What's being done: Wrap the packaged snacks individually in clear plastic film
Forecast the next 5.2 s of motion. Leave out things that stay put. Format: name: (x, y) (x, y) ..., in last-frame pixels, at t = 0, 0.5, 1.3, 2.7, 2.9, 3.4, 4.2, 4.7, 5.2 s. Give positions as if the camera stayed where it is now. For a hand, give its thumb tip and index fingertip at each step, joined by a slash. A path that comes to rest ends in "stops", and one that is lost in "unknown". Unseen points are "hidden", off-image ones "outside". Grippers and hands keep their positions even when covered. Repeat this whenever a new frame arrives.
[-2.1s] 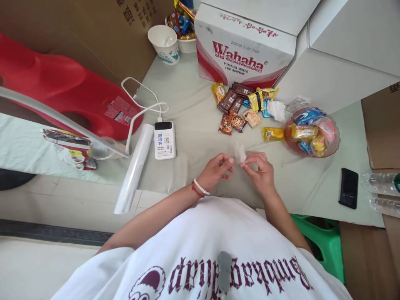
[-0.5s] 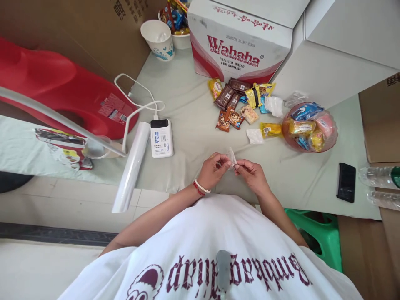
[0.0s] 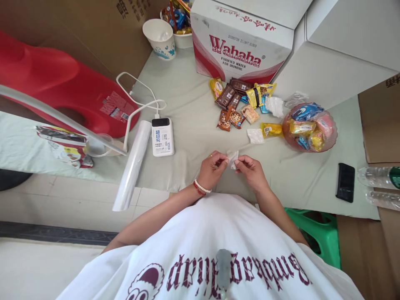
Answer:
clear plastic film sheet: (233, 159) (227, 158) (221, 157) (220, 155) (223, 158) (228, 157) (231, 167) (230, 157) (222, 156)
left hand: (229, 160)/(228, 164) (215, 153)/(212, 156) (222, 161)/(219, 163) (211, 154)/(207, 151) (225, 157)/(220, 155) (211, 142)/(208, 137) (228, 151)/(223, 154) (214, 136)/(210, 143) (213, 132)/(206, 138)
right hand: (235, 161)/(235, 164) (247, 160)/(251, 159) (221, 160)/(224, 161) (223, 156)/(219, 157) (224, 157)/(221, 156) (234, 158)/(232, 160) (232, 151)/(228, 149) (249, 138)/(249, 143) (238, 153)/(239, 156)

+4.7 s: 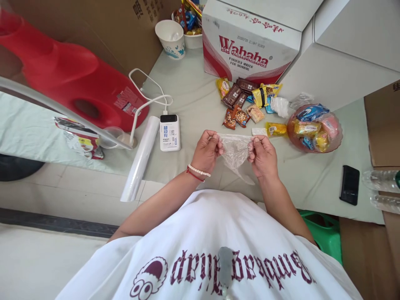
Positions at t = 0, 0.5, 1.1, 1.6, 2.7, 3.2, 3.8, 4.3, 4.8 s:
clear plastic film sheet: (236, 152) (228, 152) (238, 159) (229, 161) (236, 156) (238, 155) (242, 161) (249, 162) (255, 156)
left hand: (221, 132)/(216, 139) (220, 129)/(213, 134) (222, 157)/(218, 160) (216, 148)/(210, 151) (223, 164)/(217, 168) (228, 171)/(222, 173) (225, 137)/(218, 136) (233, 141)/(229, 135) (234, 146)/(230, 141)
right hand: (256, 135)/(254, 141) (243, 149)/(243, 153) (255, 139)/(257, 144) (239, 162)/(241, 161) (242, 168)/(246, 161) (244, 167)/(248, 163) (252, 182)/(254, 176) (275, 170)/(274, 165) (232, 154)/(231, 150)

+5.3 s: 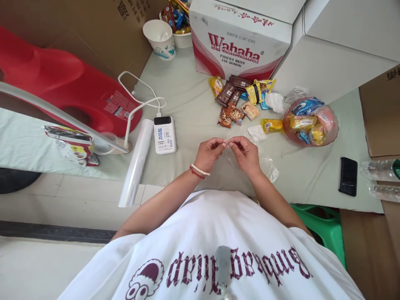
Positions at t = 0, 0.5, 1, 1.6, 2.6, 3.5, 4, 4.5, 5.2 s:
clear plastic film sheet: (250, 163) (228, 153) (231, 151) (227, 151) (226, 152) (231, 159) (225, 159) stops
left hand: (230, 144)/(227, 144) (209, 132)/(208, 134) (222, 138)/(223, 151) (206, 139)/(207, 150) (204, 139)/(202, 148) (211, 182)/(219, 159) (206, 172)/(206, 171) (211, 156)/(207, 139) (208, 162)/(205, 147)
right hand: (230, 143)/(229, 143) (244, 137)/(247, 141) (244, 144)/(243, 146) (266, 136)/(267, 139) (260, 163)/(262, 166) (262, 162)/(265, 163) (256, 174)/(254, 163) (243, 157)/(244, 144) (228, 98)/(219, 91)

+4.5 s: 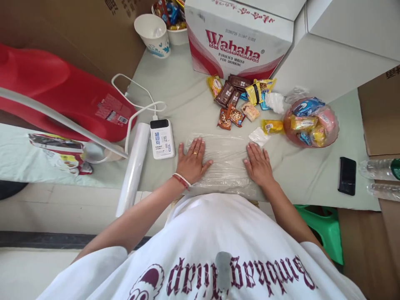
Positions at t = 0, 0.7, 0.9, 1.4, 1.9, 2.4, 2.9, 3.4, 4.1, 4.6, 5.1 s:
clear plastic film sheet: (224, 163) (224, 164) (224, 164) (224, 164) (224, 164) (224, 164) (221, 166) (222, 159) (221, 155) (220, 155) (221, 163)
brown packaged chocolate bars: (227, 96) (223, 97) (230, 99) (220, 126) (256, 165) (219, 166) (219, 164) (219, 164) (219, 164) (220, 162) (211, 165)
left hand: (212, 160)/(206, 143) (208, 167)/(204, 151) (209, 168)/(204, 151) (213, 168)/(203, 148) (213, 169)/(200, 147) (194, 178)/(203, 167) (196, 202)/(201, 174) (203, 178)/(206, 178) (194, 162)/(195, 160) (199, 164)/(210, 156) (195, 169)/(200, 162)
right hand: (243, 161)/(244, 147) (227, 99)/(217, 93) (231, 102)/(225, 98) (225, 137)/(228, 127) (254, 178)/(256, 169) (225, 180)/(222, 161) (239, 176)/(236, 176) (236, 161)/(239, 160) (238, 157)/(241, 158) (216, 139)/(215, 133) (220, 172)/(209, 169)

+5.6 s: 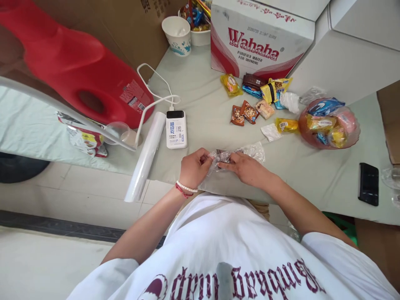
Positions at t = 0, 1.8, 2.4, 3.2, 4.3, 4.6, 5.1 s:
clear plastic film sheet: (233, 157) (328, 127) (337, 125) stops
clear plastic film sheet: (271, 132) (271, 132) (269, 133) (241, 155) (250, 163) (251, 159) (242, 165)
brown packaged chocolate bars: (225, 158) (328, 127) (337, 125) stops
left hand: (214, 156)/(212, 160) (210, 169)/(209, 165) (197, 177)/(201, 177) (243, 165)/(242, 167) (251, 165)/(246, 168) (236, 156)/(230, 162) (235, 158)/(230, 164)
right hand: (234, 167)/(220, 166) (347, 117)/(348, 119) (271, 137)/(272, 140) (244, 167)/(245, 166) (254, 165)/(252, 167) (271, 161)/(269, 165) (264, 162)/(267, 160)

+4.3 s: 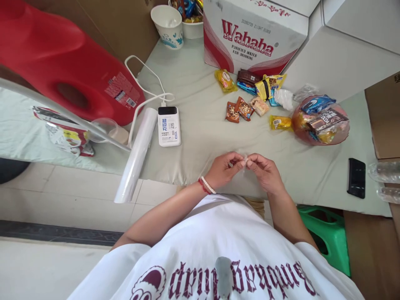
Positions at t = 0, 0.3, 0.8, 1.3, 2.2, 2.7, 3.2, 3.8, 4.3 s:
clear plastic film sheet: (244, 160) (246, 156) (238, 162) (231, 157) (251, 163) (238, 170) (238, 161) (242, 148) (243, 149)
left hand: (245, 162)/(241, 165) (230, 153)/(224, 159) (229, 155)/(225, 162) (209, 145)/(202, 143) (245, 151)/(241, 152) (215, 183)/(219, 183) (221, 161)/(219, 151) (230, 145)/(231, 138) (233, 162)/(246, 156)
right hand: (248, 161)/(246, 164) (265, 158)/(263, 162) (258, 159)/(261, 156) (255, 155)/(254, 153) (261, 168)/(262, 158) (256, 187)/(245, 183) (248, 140)/(247, 143) (249, 148)/(249, 152) (249, 143)/(248, 144)

